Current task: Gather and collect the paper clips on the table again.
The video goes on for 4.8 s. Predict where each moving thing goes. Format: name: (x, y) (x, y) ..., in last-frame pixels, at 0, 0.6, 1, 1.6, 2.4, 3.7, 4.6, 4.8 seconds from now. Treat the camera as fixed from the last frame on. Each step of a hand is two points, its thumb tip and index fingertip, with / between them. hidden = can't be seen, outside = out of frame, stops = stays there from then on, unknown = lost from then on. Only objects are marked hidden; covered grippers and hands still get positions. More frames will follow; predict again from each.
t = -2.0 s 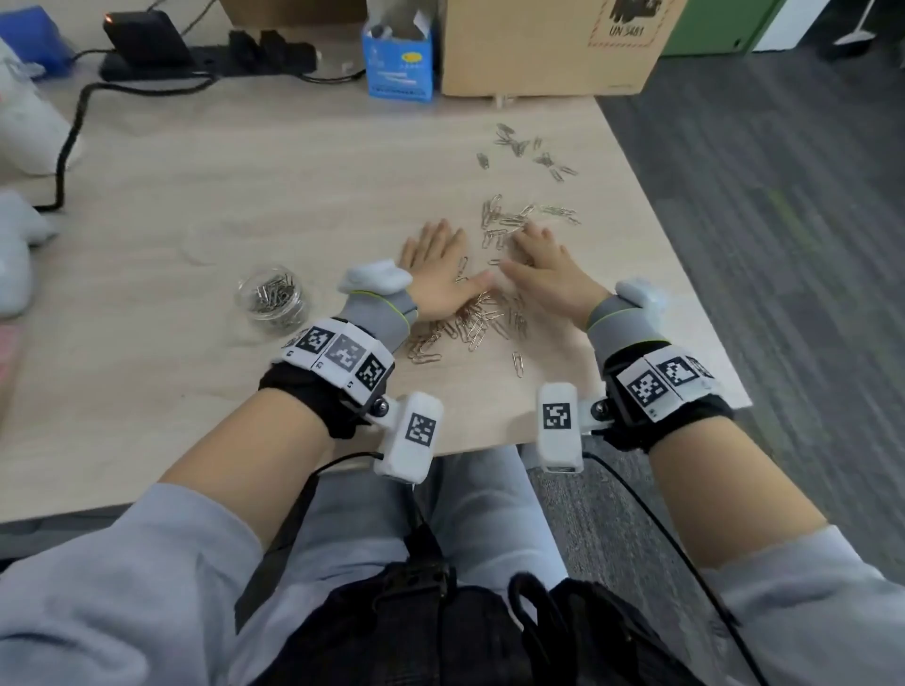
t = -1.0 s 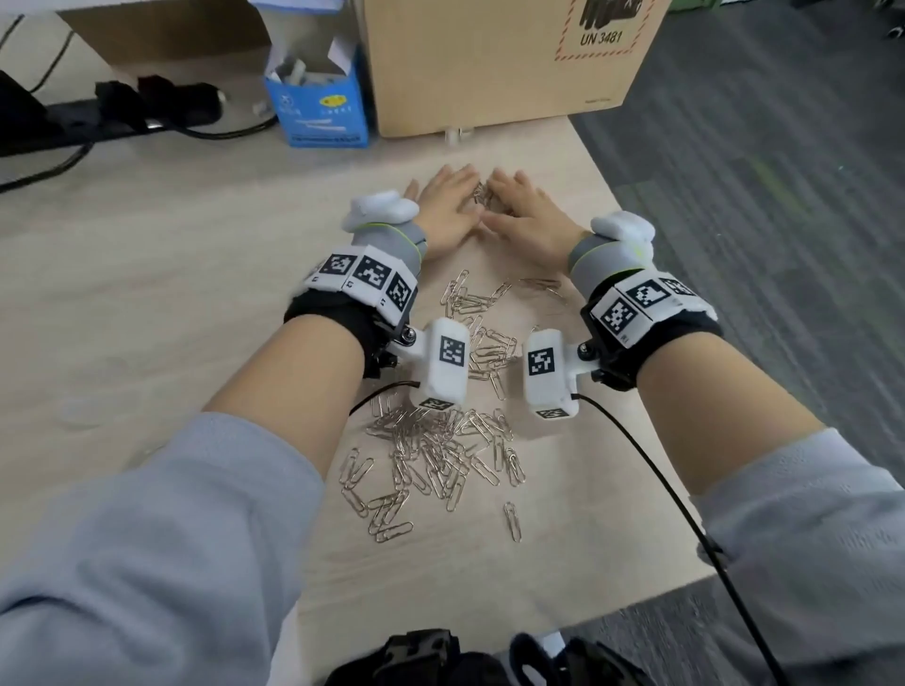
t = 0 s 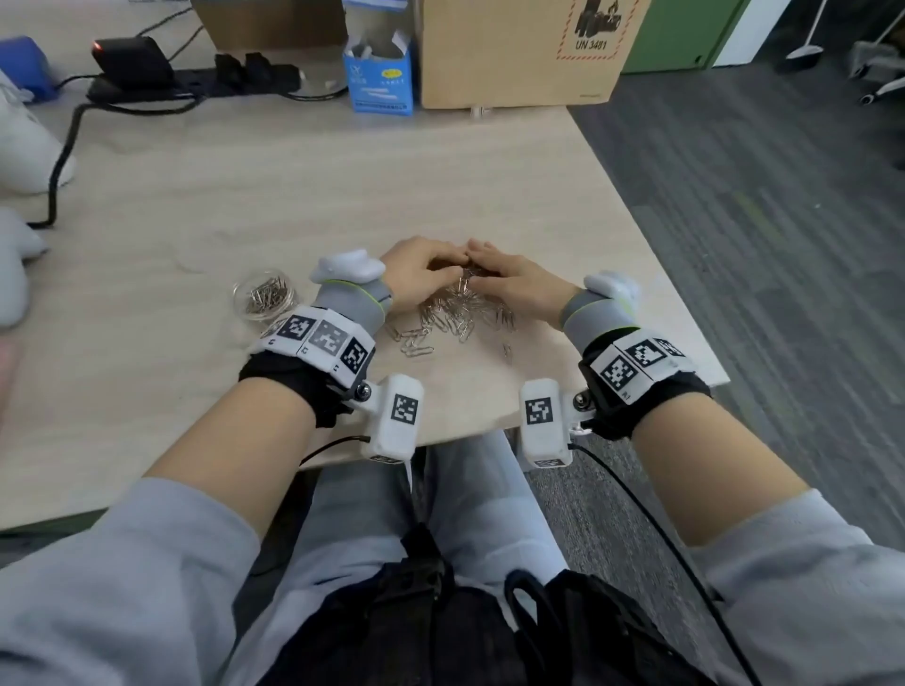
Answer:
bunch of silver paper clips: (455, 304) (460, 296) (465, 294) (479, 294) (530, 247) (550, 278) (530, 259) (542, 257)
left hand: (460, 276)/(465, 264) (416, 352)/(394, 287) (449, 320)/(438, 281) (485, 297)/(481, 272) (533, 258)/(529, 243) (491, 288)/(492, 276) (542, 248)/(546, 237) (528, 214)/(534, 208)
right hand: (470, 283)/(463, 255) (497, 345)/(519, 283) (486, 316)/(499, 297) (521, 261)/(509, 262) (534, 239)/(513, 235) (545, 250)/(524, 241) (530, 236)/(510, 218) (537, 227)/(520, 219)

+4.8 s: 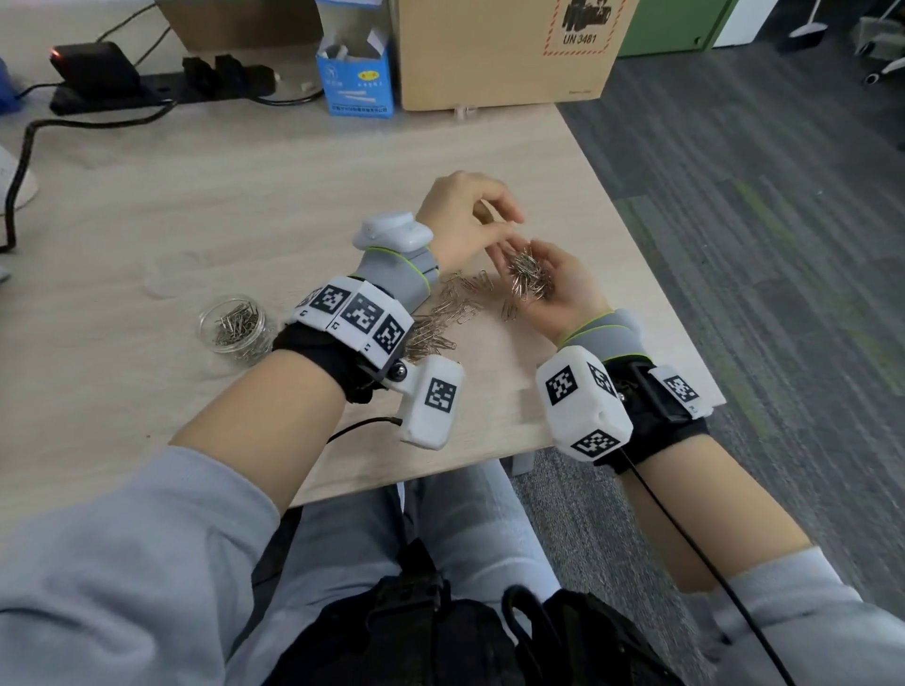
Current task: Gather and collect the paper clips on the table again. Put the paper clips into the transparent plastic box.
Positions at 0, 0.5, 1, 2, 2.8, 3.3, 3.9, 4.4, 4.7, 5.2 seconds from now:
bunch of silver paper clips: (527, 274) (554, 277) (535, 281) (486, 282) (479, 265) (453, 278) (379, 278) (328, 290) (329, 287) (320, 279)
round transparent plastic box: (235, 328) (235, 328) (235, 328) (235, 328) (235, 328) (235, 328) (235, 328) (241, 324) (258, 311) (259, 301)
left hand: (511, 231)/(517, 224) (516, 320)/(510, 290) (465, 355)/(464, 302) (475, 276)/(476, 260) (454, 317)/(436, 315) (429, 281)/(428, 273) (282, 277)/(280, 244) (267, 349)/(253, 297) (275, 333)/(270, 299) (292, 336)/(278, 294)
right hand: (522, 243)/(503, 236) (557, 251)/(543, 240) (533, 263)/(519, 251) (473, 267)/(451, 261) (464, 248)/(441, 237) (424, 258)/(394, 250) (337, 275)/(299, 269) (277, 287)/(230, 301) (280, 284)/(241, 298) (271, 262)/(243, 291)

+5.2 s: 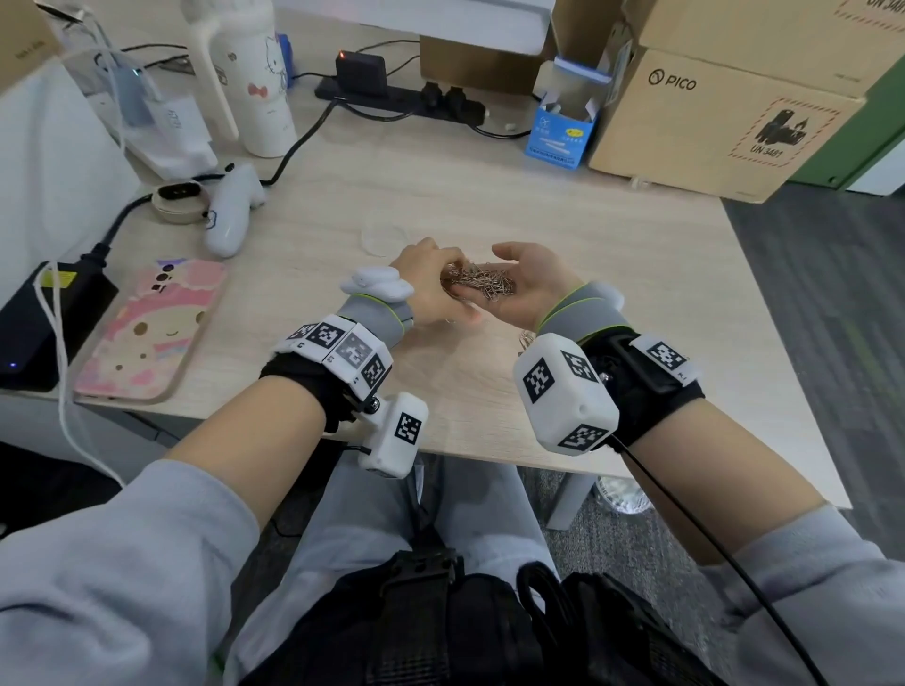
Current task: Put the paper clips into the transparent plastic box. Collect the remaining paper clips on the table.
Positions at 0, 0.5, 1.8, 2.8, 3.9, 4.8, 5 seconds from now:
bunch of silver paper clips: (484, 280) (454, 282) (549, 343) (549, 343) (569, 340) (580, 344) (587, 336)
round transparent plastic box: (455, 280) (452, 287) (446, 298) hidden (452, 287) stops
left hand: (480, 315)/(469, 280) (480, 319)/(463, 285) (462, 310)/(452, 278) (527, 326)/(541, 280) (560, 365)/(559, 327) (602, 405)/(595, 322) (608, 372)/(602, 326)
right hand: (488, 253)/(458, 268) (481, 240)/(456, 270) (473, 252)/(461, 258) (599, 311)/(585, 292) (668, 361)/(646, 353) (619, 347)/(614, 334) (637, 350)/(624, 330)

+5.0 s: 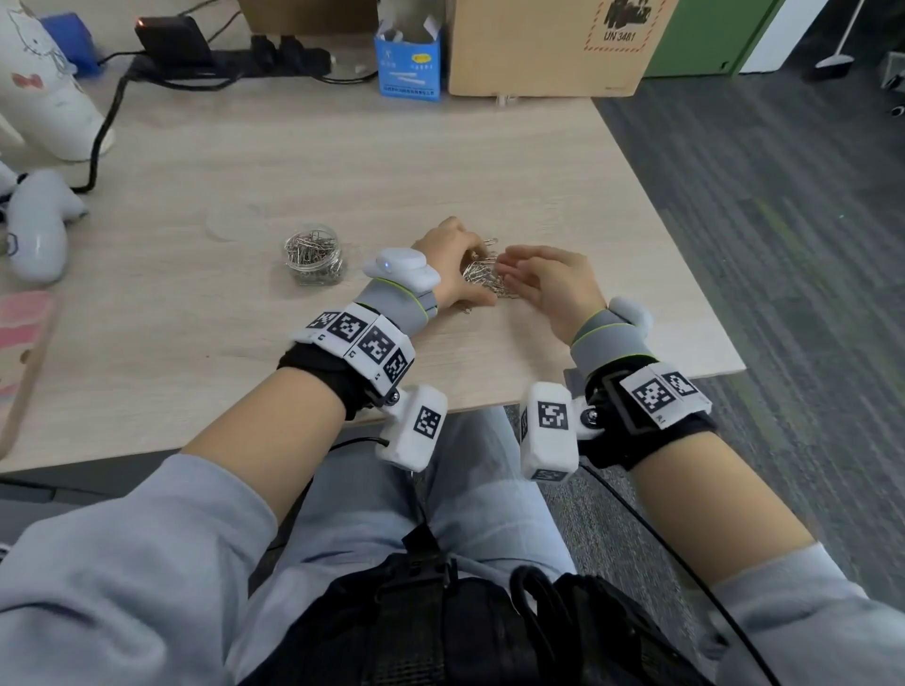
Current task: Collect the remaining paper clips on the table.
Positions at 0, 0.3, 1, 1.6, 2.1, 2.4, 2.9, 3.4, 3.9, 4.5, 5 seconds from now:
bunch of silver paper clips: (484, 272) (482, 268) (517, 239) (572, 265) (573, 274) (568, 274) (534, 274) (541, 272) (545, 275) (558, 276) (546, 270)
left hand: (498, 300)/(486, 256) (492, 277)/(486, 260) (535, 244)/(532, 234) (528, 286)/(504, 239) (513, 277)/(512, 269) (497, 273)/(496, 266) (533, 257)/(538, 246) (468, 293)/(481, 238) (477, 302)/(482, 268) (492, 285)/(489, 271) (478, 263)/(474, 255)
right hand: (522, 271)/(505, 254) (531, 255)/(516, 250) (538, 230)/(521, 228) (571, 237)/(553, 228) (570, 248)/(552, 238) (569, 250)/(550, 242) (529, 241)/(513, 237) (534, 244)/(513, 236) (534, 244)/(515, 235) (552, 244)/(533, 238) (542, 241)/(521, 233)

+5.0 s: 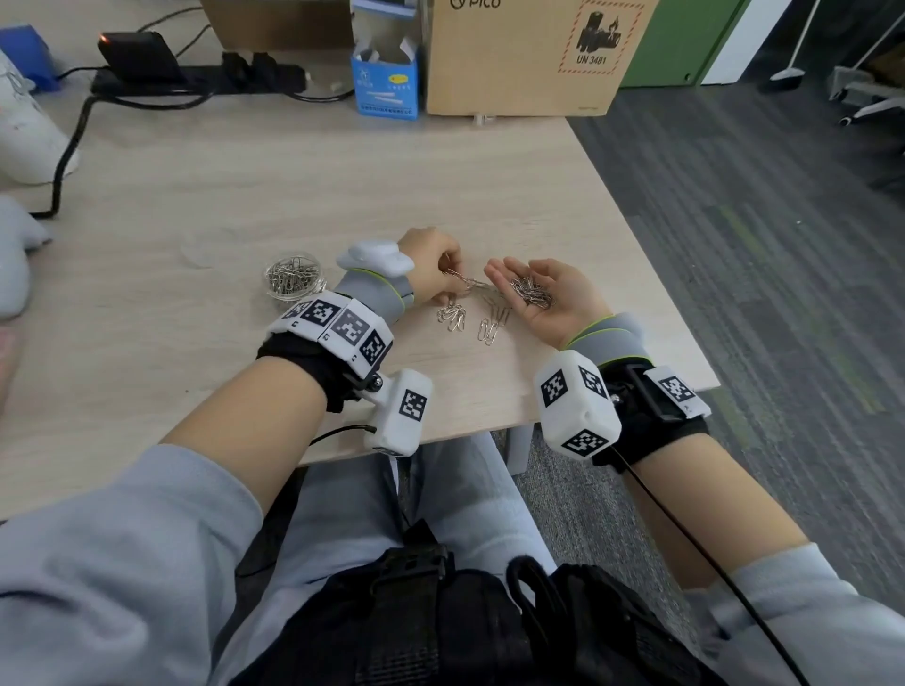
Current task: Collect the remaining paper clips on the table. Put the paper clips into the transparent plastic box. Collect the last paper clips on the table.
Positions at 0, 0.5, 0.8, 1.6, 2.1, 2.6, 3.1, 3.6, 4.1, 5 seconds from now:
bunch of silver paper clips: (529, 291) (471, 274) (414, 265) (328, 262) (289, 274) (355, 285) (423, 297) (492, 308) stops
left hand: (463, 286)/(458, 280) (467, 265)/(470, 244) (329, 196)/(347, 201) (259, 217)/(317, 244) (259, 225)/(312, 242) (296, 273)/(301, 248) (248, 297)/(252, 294) (279, 345)/(277, 337) (297, 273)/(294, 261) (494, 307)/(455, 286)
right hand: (525, 265)/(505, 258) (454, 235)/(436, 220) (402, 240)/(370, 238) (323, 225)/(303, 248) (322, 215)/(307, 247) (326, 230)/(299, 248) (336, 248)/(314, 257) (310, 283)/(299, 290) (358, 260)/(340, 259) (522, 304)/(519, 293)

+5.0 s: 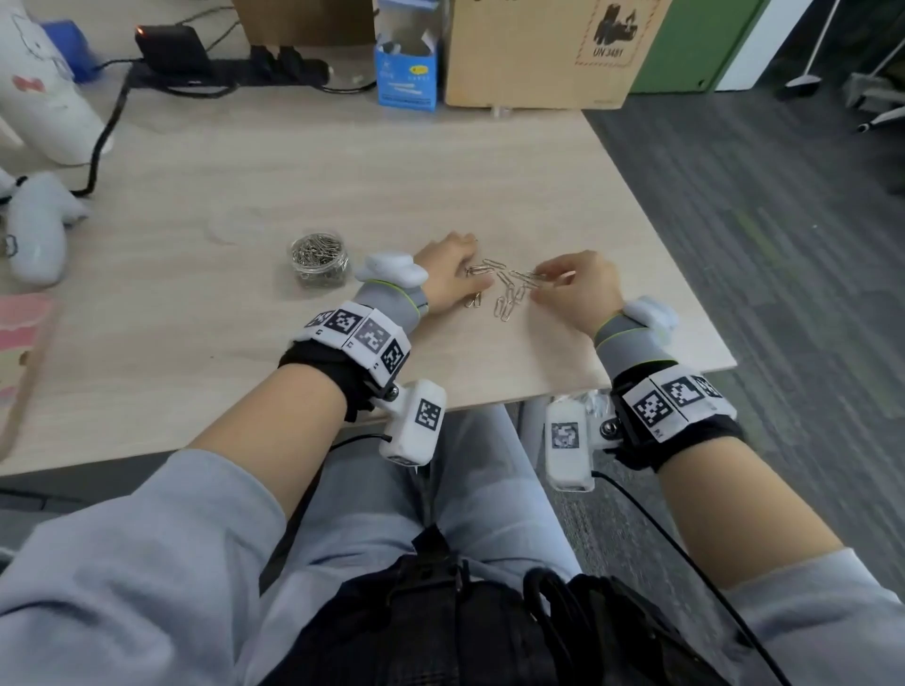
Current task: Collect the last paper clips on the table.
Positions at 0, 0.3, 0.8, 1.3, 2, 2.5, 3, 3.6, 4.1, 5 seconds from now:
bunch of silver paper clips: (502, 284) (491, 287) (497, 286) (510, 275) (524, 262) (583, 267) (582, 276) (578, 282) (577, 279) (560, 272)
left hand: (511, 281)/(471, 266) (499, 322)/(492, 274) (493, 295)/(489, 280) (522, 294)/(495, 272) (526, 261)/(528, 252) (542, 231)/(541, 220) (515, 286)/(510, 282) (505, 295)/(496, 280) (499, 272)/(491, 270) (488, 310)/(484, 280)
right hand: (537, 283)/(534, 273) (515, 289)/(512, 279) (498, 299)/(503, 282) (551, 269)/(537, 263) (553, 256)/(534, 256) (573, 246)/(553, 238) (573, 252)/(552, 243) (572, 259)/(553, 250) (567, 257)/(546, 251) (549, 253)/(530, 245)

